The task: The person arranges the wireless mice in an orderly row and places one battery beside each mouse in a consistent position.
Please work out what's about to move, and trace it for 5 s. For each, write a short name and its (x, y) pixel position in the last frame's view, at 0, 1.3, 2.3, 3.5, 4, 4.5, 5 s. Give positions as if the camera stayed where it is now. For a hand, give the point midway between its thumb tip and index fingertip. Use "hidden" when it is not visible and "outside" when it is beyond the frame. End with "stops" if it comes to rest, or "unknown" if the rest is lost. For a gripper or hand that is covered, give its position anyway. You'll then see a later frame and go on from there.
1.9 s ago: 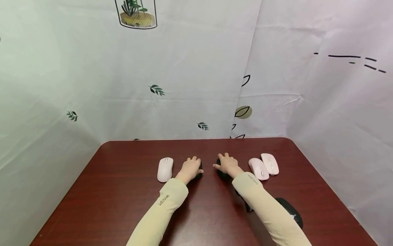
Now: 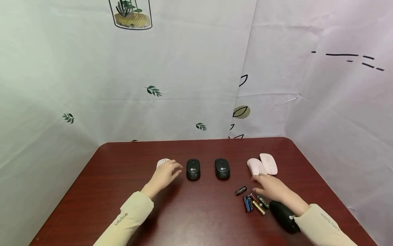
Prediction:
black wireless mouse: (285, 216) (285, 215) (262, 201) (207, 199) (183, 205) (163, 206) (156, 210)
left hand: (178, 172) (160, 173) stops
right hand: (251, 189) (272, 213) (250, 196) (195, 194) (169, 200) (150, 201) (142, 202)

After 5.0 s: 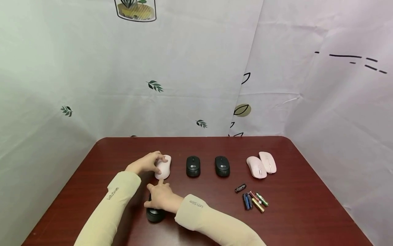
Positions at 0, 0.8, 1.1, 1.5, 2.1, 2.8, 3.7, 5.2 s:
left hand: (160, 170) (159, 170) (159, 170) (160, 170) (160, 170) (159, 171) (160, 168) (159, 188)
right hand: (142, 198) (141, 201) (141, 201) (141, 202) (154, 194) (168, 184) (211, 159) (246, 158)

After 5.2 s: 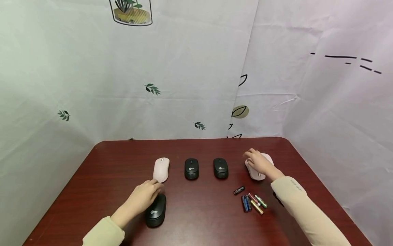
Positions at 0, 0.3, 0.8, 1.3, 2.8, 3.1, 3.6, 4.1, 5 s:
rounded pale pink mouse: (255, 169) (255, 169) (255, 169) (256, 169) (247, 159) (246, 157) (245, 160) (242, 162) (220, 177)
left hand: (157, 191) (159, 197) (160, 204) (157, 211) (158, 215) stops
right hand: (245, 160) (247, 160) (253, 163) (251, 168) (245, 159) (242, 157) (241, 153) (241, 153) (213, 169)

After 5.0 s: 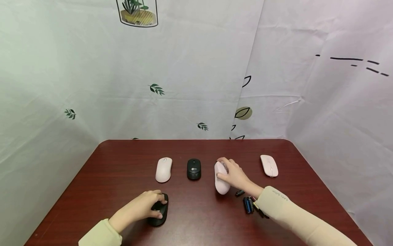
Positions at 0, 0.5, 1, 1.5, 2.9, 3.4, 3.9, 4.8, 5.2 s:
rounded pale pink mouse: (222, 178) (206, 181) (194, 189) (193, 198) (194, 205) stops
right hand: (215, 169) (199, 173) (184, 181) (183, 189) (184, 197) (183, 197) (182, 197) (189, 182) (204, 171)

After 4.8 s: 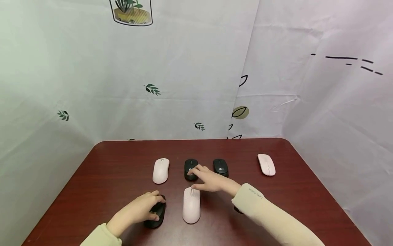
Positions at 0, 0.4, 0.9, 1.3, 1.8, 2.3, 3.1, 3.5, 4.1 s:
left hand: (157, 216) (157, 216) (165, 207) (180, 205) (190, 209) (190, 212) stops
right hand: (187, 183) (201, 172) (221, 160) (238, 153) (252, 155) (261, 159) (264, 163) (264, 165) (267, 165)

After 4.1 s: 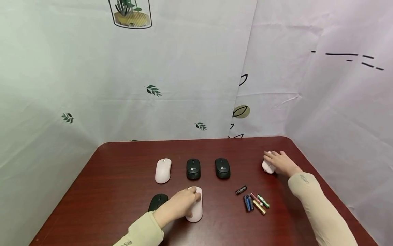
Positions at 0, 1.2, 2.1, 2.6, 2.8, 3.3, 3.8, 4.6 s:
flat pale pink mouse: (269, 163) (254, 159) (235, 168) (229, 190) (228, 193) (227, 199) stops
right hand: (269, 164) (247, 153) (227, 159) (218, 179) (217, 183) (215, 191) stops

